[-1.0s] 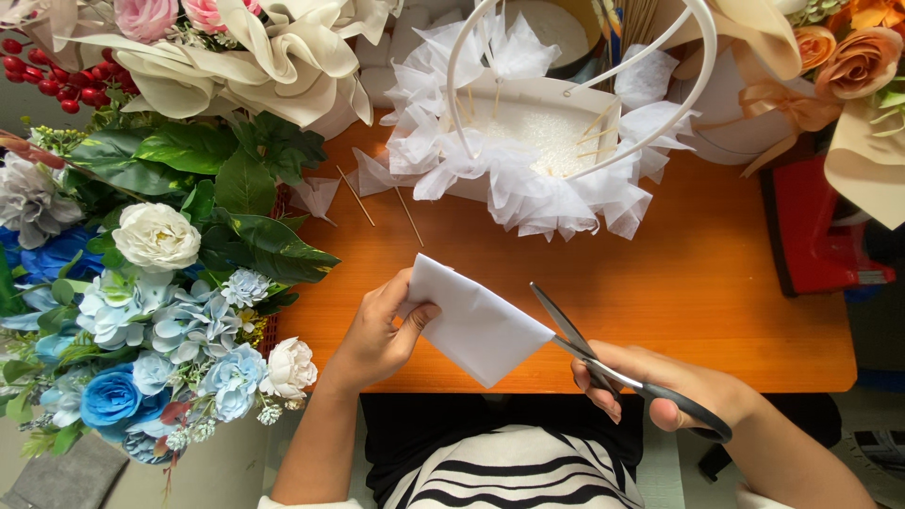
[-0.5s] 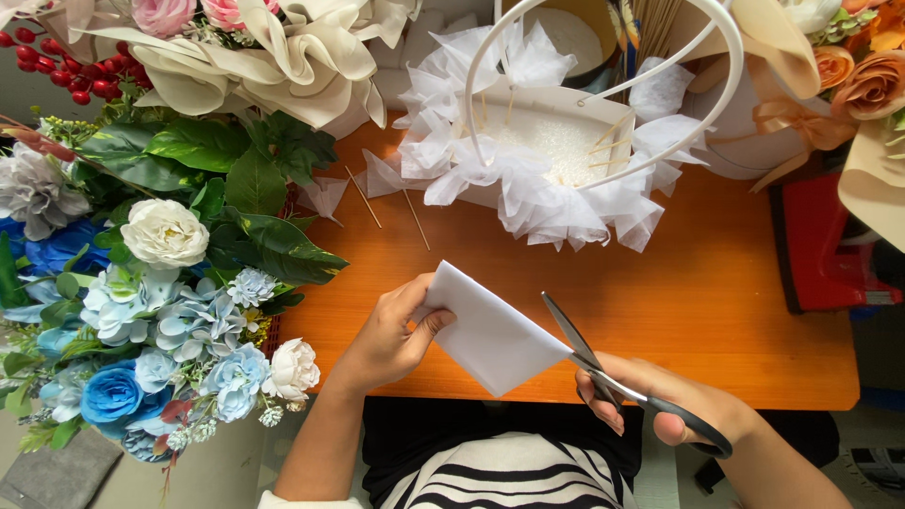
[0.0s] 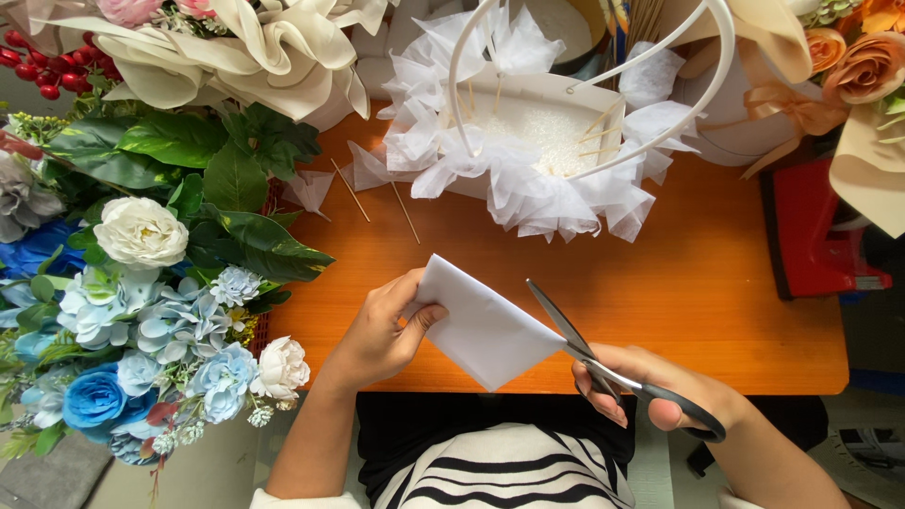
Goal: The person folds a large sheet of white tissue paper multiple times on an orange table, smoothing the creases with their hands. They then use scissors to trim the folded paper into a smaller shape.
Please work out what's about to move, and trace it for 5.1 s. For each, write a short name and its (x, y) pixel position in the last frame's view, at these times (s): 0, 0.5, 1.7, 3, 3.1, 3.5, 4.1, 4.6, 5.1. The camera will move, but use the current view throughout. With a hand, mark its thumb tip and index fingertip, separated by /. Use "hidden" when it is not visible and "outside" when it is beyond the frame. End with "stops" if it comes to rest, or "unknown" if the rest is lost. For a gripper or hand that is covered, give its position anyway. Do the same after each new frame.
folded white tissue paper: (489, 324) (491, 327) (486, 323) (485, 335) (485, 335) (487, 335) (489, 333) (486, 342) (487, 355)
black-handled scissors: (617, 376) (614, 382) (609, 380) (604, 389) (604, 389) (604, 388) (615, 388) (613, 399) (613, 408)
left hand: (438, 309)/(445, 286) (442, 310)/(446, 287) (436, 304)/(445, 281) (438, 316)/(442, 301) (438, 315)/(443, 301) (440, 313)/(444, 300) (440, 321)/(439, 301) (463, 331)/(444, 263) (482, 348)/(478, 340)
right hand: (671, 408)/(581, 395) (668, 411)/(590, 399) (660, 418)/(594, 399) (657, 420)/(585, 405) (656, 419)/(585, 406) (654, 418)/(588, 407) (665, 422)/(601, 409) (655, 438)/(595, 414) (666, 441)/(590, 419)

